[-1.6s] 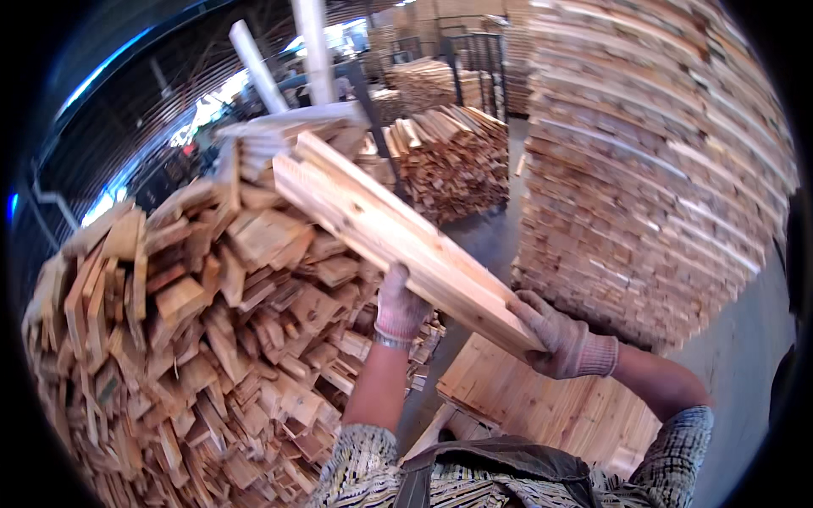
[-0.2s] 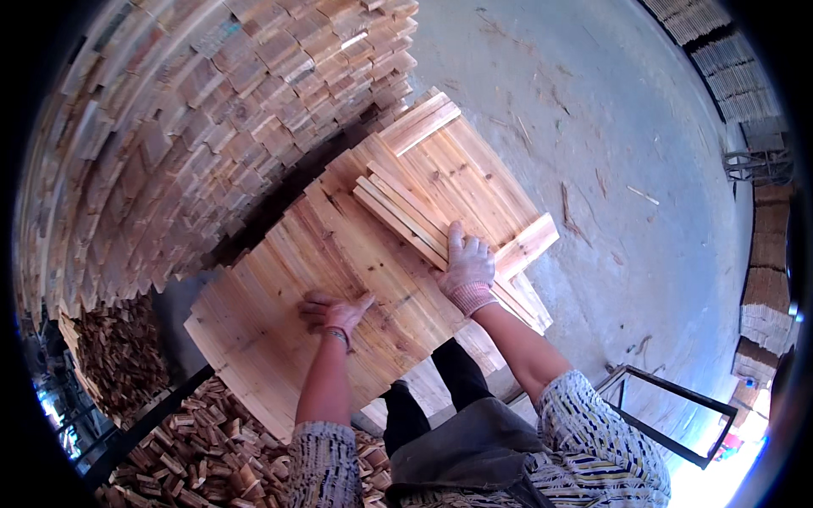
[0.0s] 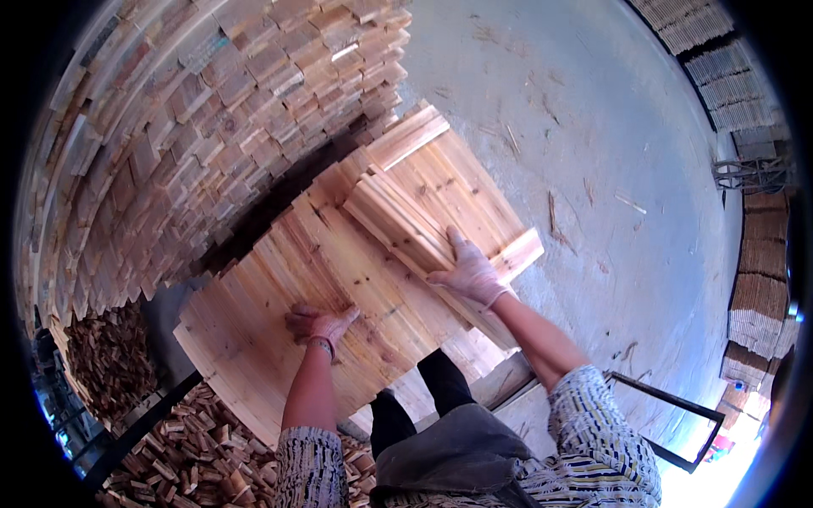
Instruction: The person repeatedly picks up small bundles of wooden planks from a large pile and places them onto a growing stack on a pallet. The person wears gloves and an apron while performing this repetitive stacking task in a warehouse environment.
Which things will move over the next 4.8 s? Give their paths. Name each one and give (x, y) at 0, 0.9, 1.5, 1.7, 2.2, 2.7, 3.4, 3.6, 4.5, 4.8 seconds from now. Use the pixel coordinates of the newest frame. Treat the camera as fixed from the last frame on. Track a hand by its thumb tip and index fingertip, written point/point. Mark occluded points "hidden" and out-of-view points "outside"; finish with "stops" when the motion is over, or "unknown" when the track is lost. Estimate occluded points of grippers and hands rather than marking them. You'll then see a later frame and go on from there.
bundle of wooden planks: (429, 248) (435, 216) (451, 202) stops
yellowish wooden plank: hidden (440, 200) (480, 160) (477, 177) (534, 220) (497, 350) (480, 331) (497, 329) (335, 452) (348, 412)
right hand: (433, 278)/(454, 229) (440, 231)/(459, 181) (478, 186)/(490, 143) (469, 190)/(488, 151) (528, 205)/(530, 184) (507, 326)/(497, 326) (501, 291)/(485, 292) (520, 298)/(504, 298) (365, 451)/(361, 434) (419, 431)/(417, 414)

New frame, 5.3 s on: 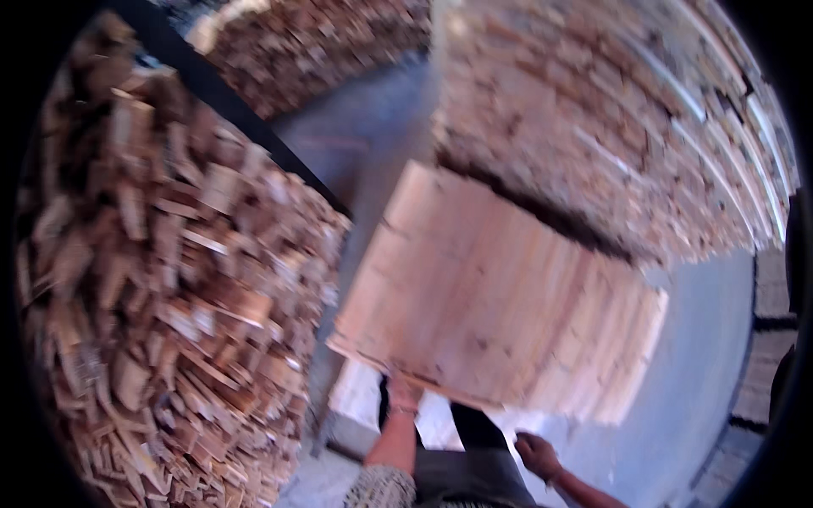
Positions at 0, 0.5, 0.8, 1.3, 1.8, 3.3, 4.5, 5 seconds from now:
yellowish wooden plank: (413, 380) (352, 424) (229, 424) (184, 367) (128, 397) (498, 304) (468, 317) (489, 226)
light brown wooden plank: hidden hidden hidden hidden hidden (501, 302) (447, 337) (459, 339)
pale pinkish wooden plank: hidden hidden hidden hidden hidden (530, 323) (580, 370) (580, 373)
pale wooden plank: hidden hidden hidden hidden hidden (548, 322) (579, 375) (579, 377)
left hand: (390, 362)/(402, 359) (364, 421)/(388, 390) (416, 471)/(350, 399) (311, 441)/(280, 378) (258, 462)/(207, 386) (524, 403)/(522, 354) (456, 337)/(471, 302) (482, 252)/(497, 212)
right hand: (515, 441)/(515, 434) (438, 459)/(431, 415) (382, 489)/(353, 440) unknown

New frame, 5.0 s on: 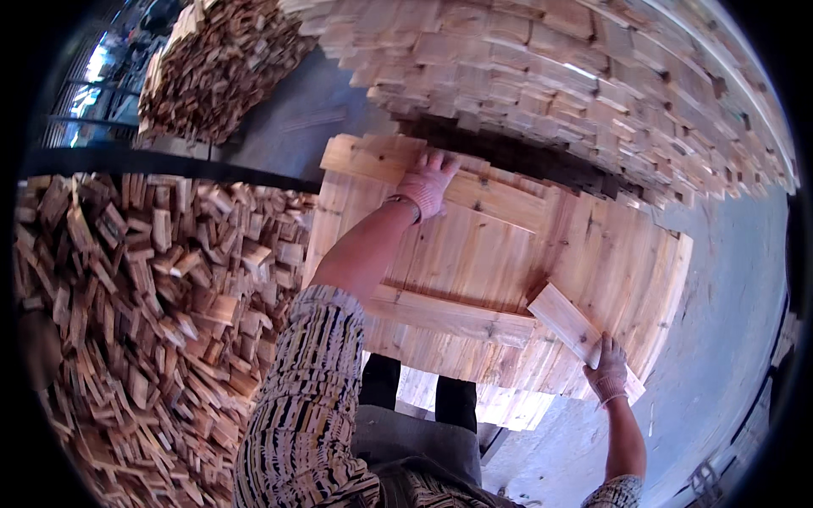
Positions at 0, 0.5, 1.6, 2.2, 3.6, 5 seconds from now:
light brown wooden plank: (426, 314) (426, 314) (410, 313) (397, 328) (371, 377) hidden
pale pinkish wooden plank: (587, 339) (624, 249) (622, 236) (622, 236) (622, 236) hidden
pale wooden plank: (584, 345) (585, 339) (579, 330) (588, 330) hidden hidden
left hand: (439, 210)/(449, 159) (434, 203)/(445, 155) (416, 321)/(421, 289) (391, 330)/(399, 312) (361, 397)/(341, 364) unknown
right hand: (589, 365)/(608, 330) (630, 265)/(635, 229) (586, 362)/(606, 328) (593, 360)/(608, 329) (443, 364)/(444, 325) unknown

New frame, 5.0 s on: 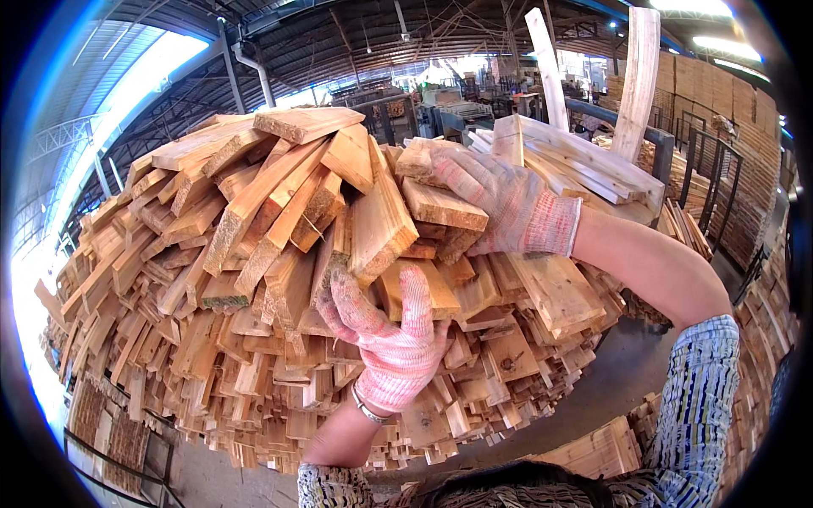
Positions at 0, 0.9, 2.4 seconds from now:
bundle of rough brown planks: (438, 184) (460, 169) (318, 175)
left hand: (443, 317)/(417, 269) (420, 349)/(328, 324) (290, 206)/(289, 144)
right hand: (469, 254)/(437, 164) (506, 208)/(471, 138) (350, 206)/(311, 147)

